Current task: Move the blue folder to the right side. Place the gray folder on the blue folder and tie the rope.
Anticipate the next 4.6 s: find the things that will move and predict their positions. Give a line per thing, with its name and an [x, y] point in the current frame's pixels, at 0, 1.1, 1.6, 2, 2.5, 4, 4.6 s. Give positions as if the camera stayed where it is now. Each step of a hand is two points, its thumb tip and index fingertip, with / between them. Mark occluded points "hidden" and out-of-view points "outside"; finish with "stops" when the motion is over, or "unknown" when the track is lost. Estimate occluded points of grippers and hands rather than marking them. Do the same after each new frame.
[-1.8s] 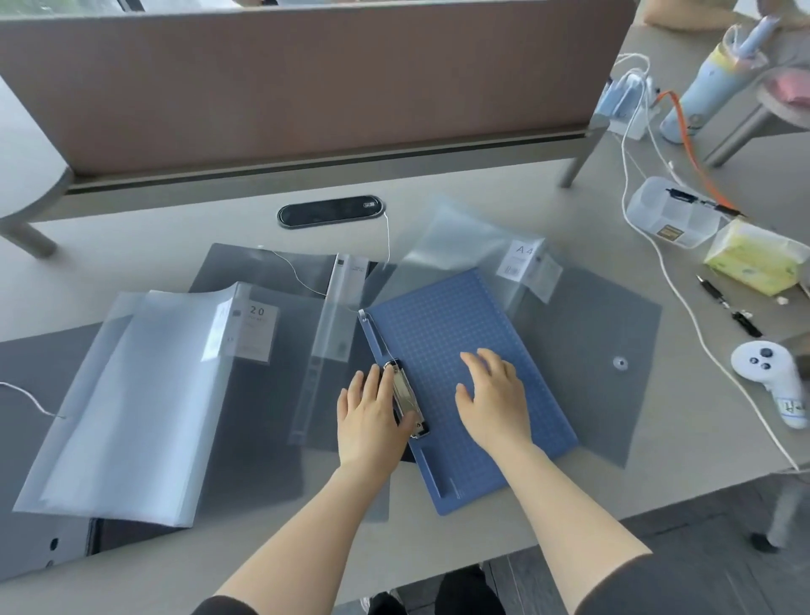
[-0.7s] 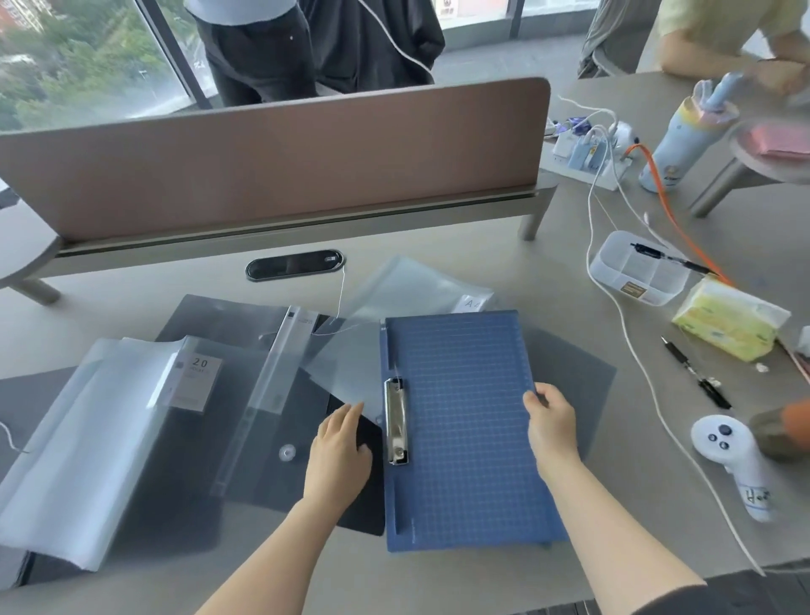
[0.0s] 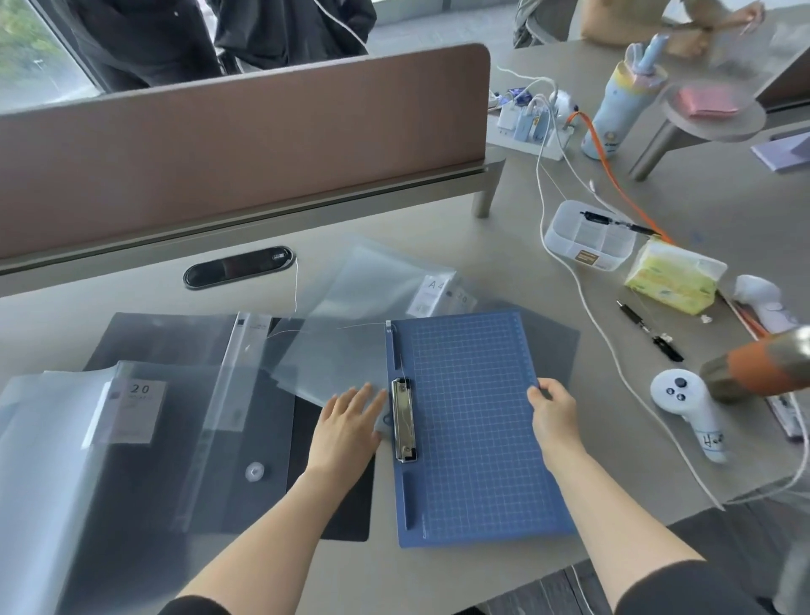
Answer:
blue clipboard folder: [475, 426] [465, 405] [465, 397] [466, 406] [462, 406] [469, 417] [485, 440]
translucent gray string-tie folder: [386, 311] [356, 326] [356, 328] [356, 328] [356, 328] [301, 318] [383, 302]
left hand: [373, 454]/[381, 407] [308, 393]/[344, 382] [334, 358]/[339, 353] [364, 413]/[347, 356] [354, 422]/[353, 368] [161, 290]/[196, 278] [251, 293]/[260, 273]
right hand: [534, 387]/[521, 385] [536, 384]/[524, 382] [539, 378]/[528, 374] [538, 389]/[528, 384] [533, 391]/[522, 386] [533, 387]/[520, 389] [518, 340]/[487, 350]

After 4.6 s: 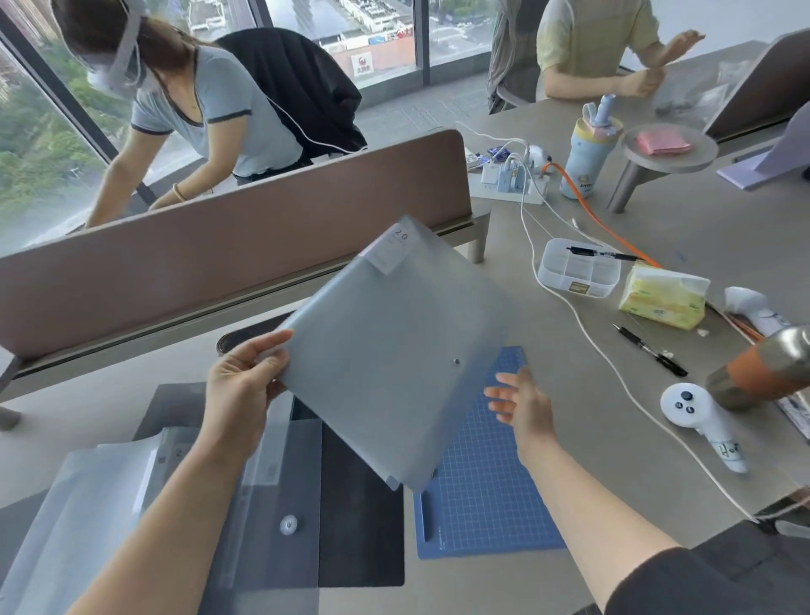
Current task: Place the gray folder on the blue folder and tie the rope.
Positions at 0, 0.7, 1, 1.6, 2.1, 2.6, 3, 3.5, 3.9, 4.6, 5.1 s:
translucent gray string-tie folder: [395, 349] [447, 418] [445, 421] [425, 421] [428, 425] [427, 423] [425, 424] [430, 426] [428, 426] [443, 445] [478, 449]
left hand: [284, 353]/[291, 335] [381, 454]/[370, 452] [384, 446]/[380, 457] [371, 452]/[367, 455] [429, 461]/[433, 416] [451, 477]/[463, 435] [451, 476]/[464, 434] [450, 477]/[461, 436] [451, 477]/[461, 435] [382, 443]/[382, 441] [413, 462]/[417, 460]
right hand: [522, 370]/[495, 383] [505, 394]/[494, 377] [505, 384]/[483, 388] [514, 428]/[516, 433] [500, 412]/[498, 419] [475, 403]/[470, 403] [472, 419]/[472, 430] [488, 393]/[488, 403] [478, 388]/[487, 395] [517, 433]/[522, 436] [551, 443]/[547, 434]

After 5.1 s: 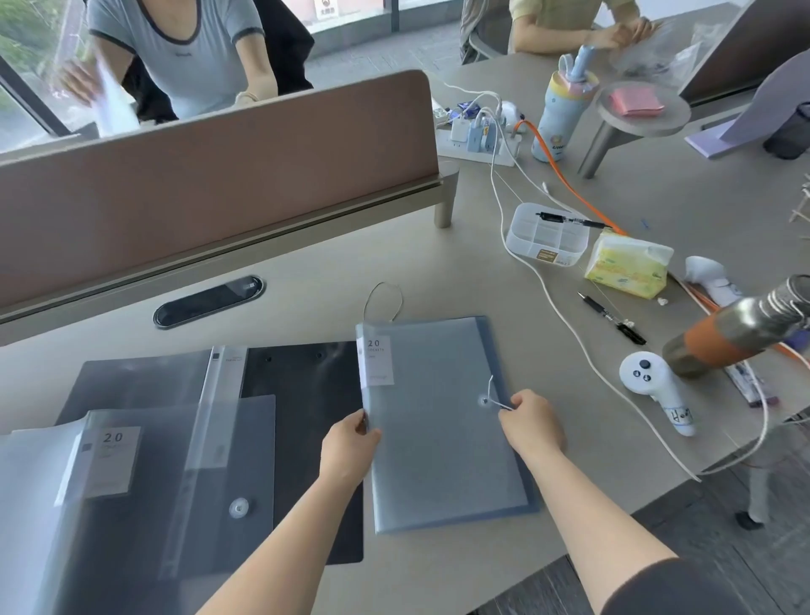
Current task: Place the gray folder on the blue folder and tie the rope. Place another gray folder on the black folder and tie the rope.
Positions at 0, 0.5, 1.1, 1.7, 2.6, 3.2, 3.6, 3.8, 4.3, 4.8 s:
translucent gray string-tie folder: [440, 422] [449, 419] [453, 410] stops
translucent gray string-tie folder: [73, 510] [73, 510] [73, 510] [73, 510] [73, 510] [90, 549] [57, 520] [3, 508] [86, 466] [205, 486]
left hand: [372, 438]/[376, 437] [381, 426]/[385, 416] [189, 511]/[192, 486] [82, 555]/[27, 532] [100, 553]/[74, 524] [83, 552]/[54, 531] outside outside outside [121, 486]/[125, 479]
right hand: [513, 414]/[509, 405] [520, 408]/[523, 399] [311, 448]/[308, 432] [249, 475]/[275, 448] [272, 492]/[266, 487] [251, 463]/[234, 456] [163, 439]/[141, 434] [109, 418]/[85, 412] [180, 392]/[169, 362] [281, 448]/[265, 444]

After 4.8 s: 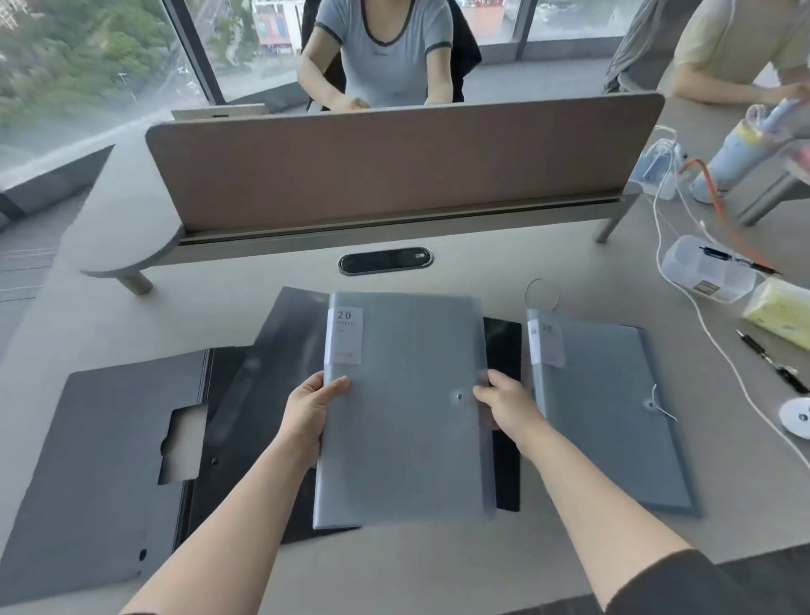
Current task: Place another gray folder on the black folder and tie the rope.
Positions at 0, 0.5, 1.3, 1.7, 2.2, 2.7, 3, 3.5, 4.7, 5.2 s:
translucent gray string-tie folder: [405, 406] [396, 422] [392, 422] [392, 423] [392, 423] [391, 422] [391, 422] [391, 423] [503, 388] [608, 401]
left hand: [352, 384]/[353, 380] [347, 401]/[347, 398] [366, 411]/[355, 373] [411, 435]/[415, 398] [410, 434]/[416, 398] [411, 435]/[415, 398] [410, 433]/[414, 397] [353, 413]/[331, 386] [431, 362]/[430, 363] [533, 375]/[535, 375]
right hand: [478, 390]/[462, 384] [468, 422]/[462, 427] [481, 419]/[483, 422] [462, 407]/[456, 413] [439, 425]/[432, 439] [470, 417]/[465, 429] [448, 388]/[448, 405] [483, 414]/[476, 424] [580, 392]/[574, 398] [668, 411]/[664, 414]

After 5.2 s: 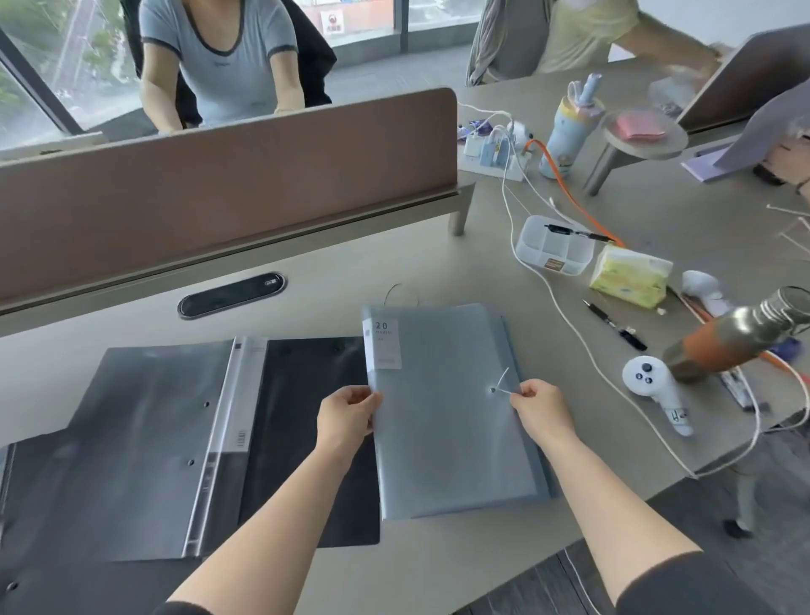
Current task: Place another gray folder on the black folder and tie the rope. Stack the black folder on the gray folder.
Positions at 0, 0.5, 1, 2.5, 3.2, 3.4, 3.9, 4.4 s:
black folder with gray spine label: [228, 441] [228, 441] [228, 441] [228, 441] [208, 450] [196, 429] [215, 369] [226, 376]
left hand: [377, 396]/[379, 396] [396, 405]/[394, 396] [337, 410]/[334, 399] [223, 501]/[176, 460] [197, 496]/[154, 466] [170, 477]/[136, 457] [44, 408]/[71, 377] [96, 413]/[108, 408]
right hand: [515, 401]/[513, 405] [512, 406]/[521, 396] [451, 369]/[451, 358] [338, 421]/[354, 384] [332, 403]/[326, 393] [320, 379]/[306, 366] [287, 328]/[275, 305] [287, 327]/[274, 314]

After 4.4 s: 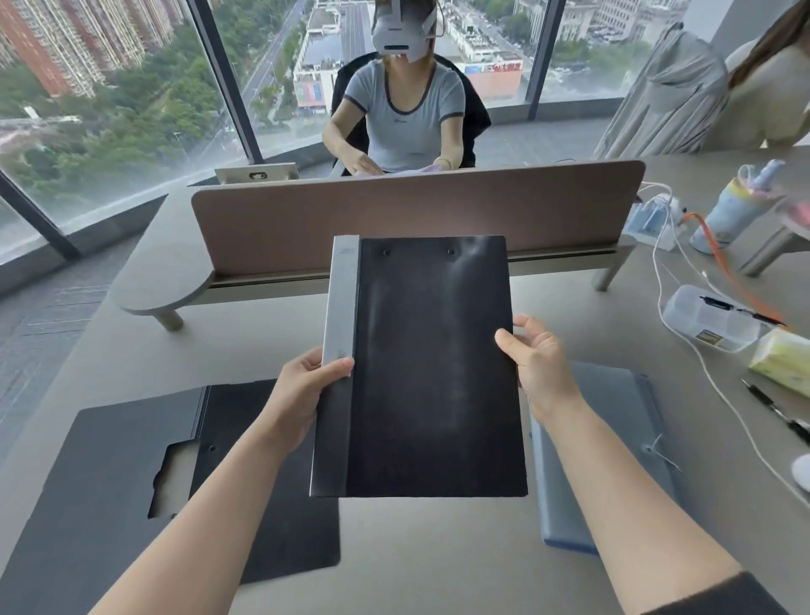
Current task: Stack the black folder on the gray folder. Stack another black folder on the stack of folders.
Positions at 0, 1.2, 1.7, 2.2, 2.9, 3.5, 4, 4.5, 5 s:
black folder with gray spine label: [420, 365] [416, 461] [420, 457] [499, 425] [607, 450] [609, 454] [568, 442] [552, 434] [552, 434]
left hand: [356, 365]/[361, 364] [355, 453]/[344, 466] [355, 450]/[354, 460] [438, 410]/[441, 413] [545, 425]/[549, 420] [550, 429]/[532, 416] [508, 424]/[491, 411] [487, 420]/[467, 412] [347, 459]/[341, 440]
right hand: [496, 334]/[489, 321] [482, 453]/[473, 429] [486, 449]/[480, 419] [572, 413]/[560, 379] [665, 443]/[653, 434] [666, 452]/[658, 443] [625, 440]/[614, 420] [610, 414]/[611, 397] [427, 403]/[416, 389]

